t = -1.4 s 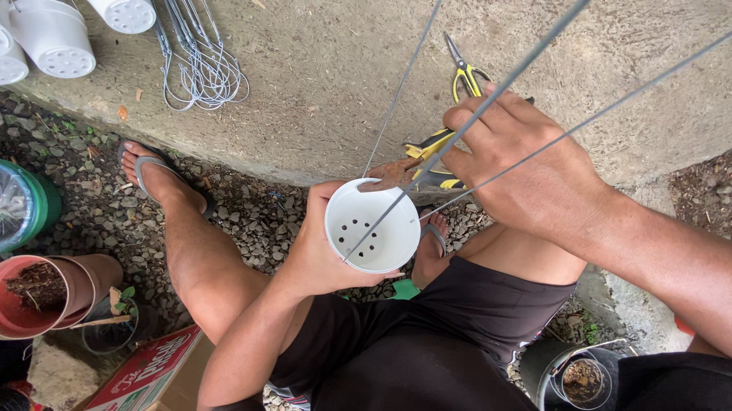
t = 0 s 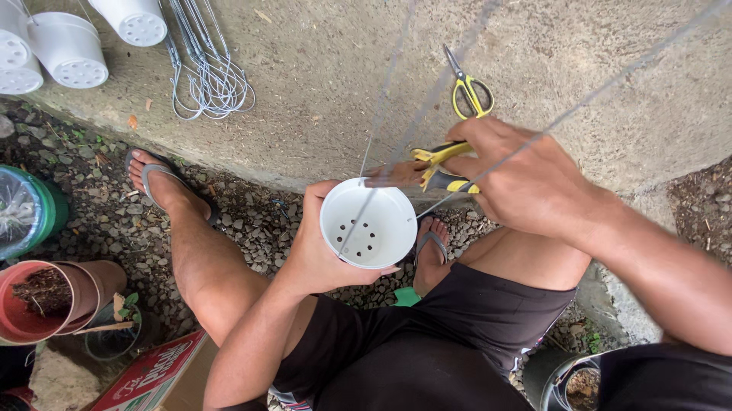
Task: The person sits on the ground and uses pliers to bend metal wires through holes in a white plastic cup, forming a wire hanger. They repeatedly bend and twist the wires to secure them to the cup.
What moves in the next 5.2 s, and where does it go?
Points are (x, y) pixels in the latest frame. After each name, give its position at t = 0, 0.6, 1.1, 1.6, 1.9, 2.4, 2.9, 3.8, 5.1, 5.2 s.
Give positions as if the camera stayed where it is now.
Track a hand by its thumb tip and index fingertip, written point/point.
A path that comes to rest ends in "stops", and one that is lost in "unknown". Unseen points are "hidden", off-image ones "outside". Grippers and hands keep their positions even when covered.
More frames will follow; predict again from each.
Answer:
white plastic pot with drainage holes: (367, 224) (358, 192) (330, 198) (330, 202) (335, 205) (353, 224) (362, 229) (375, 235) stops
rusty pliers with yellow and black handles: (426, 170) (413, 154) (413, 223) (435, 175) (439, 180) (414, 158) (415, 163) (420, 173) (426, 183) (426, 183)
three-strand metal wire hanger: (426, 108) (391, 52) (271, 75) (288, 85) (303, 85) (353, 99) (402, 97) (487, 128) (498, 123) (498, 123)
left hand: (392, 268)/(347, 188) (363, 243)/(319, 156) (366, 252)/(314, 155) (365, 247)/(318, 161) (364, 246)/(330, 170) (369, 279)/(341, 186) (375, 285)/(348, 185) (383, 292)/(355, 167) (376, 296)/(371, 177) (377, 296)/(370, 177)
right hand: (477, 177)/(452, 161) (390, 176)/(372, 181) (375, 234)/(377, 202) (387, 204)/(385, 190) (395, 202)/(390, 193) (473, 174)/(435, 153) (472, 164)/(432, 147) (474, 166)/(468, 155) (473, 181)/(468, 176) (473, 181)/(469, 176)

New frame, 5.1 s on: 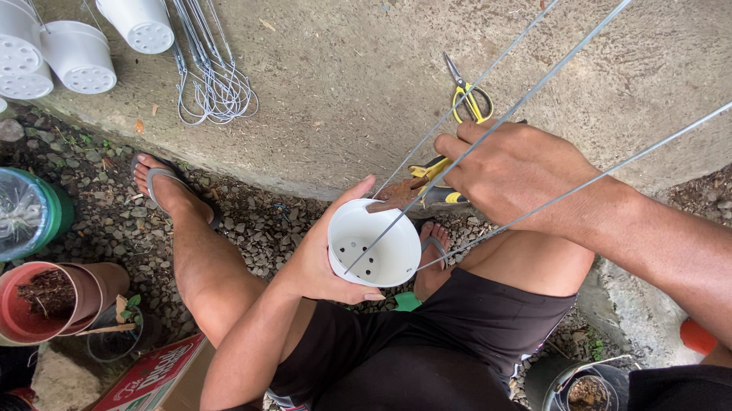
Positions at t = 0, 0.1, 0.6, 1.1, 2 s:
white plastic pot with drainage holes: (374, 243) (374, 243) (367, 226) (372, 199) (400, 298)
rusty pliers with yellow and black handles: (423, 187) (423, 187) (432, 167) (405, 135) (477, 215)
three-strand metal wire hanger: (492, 129) (492, 129) (477, 109) (348, 12) outside
left hand: (373, 298)/(369, 181) (373, 298)/(368, 181) (377, 280)/(345, 163) (397, 234)/(361, 162) (370, 219)/(241, 99)
right hand: (467, 186)/(463, 180) (468, 186)/(464, 180) (481, 175)/(446, 157) (384, 143)/(404, 119) (385, 214)/(389, 160)

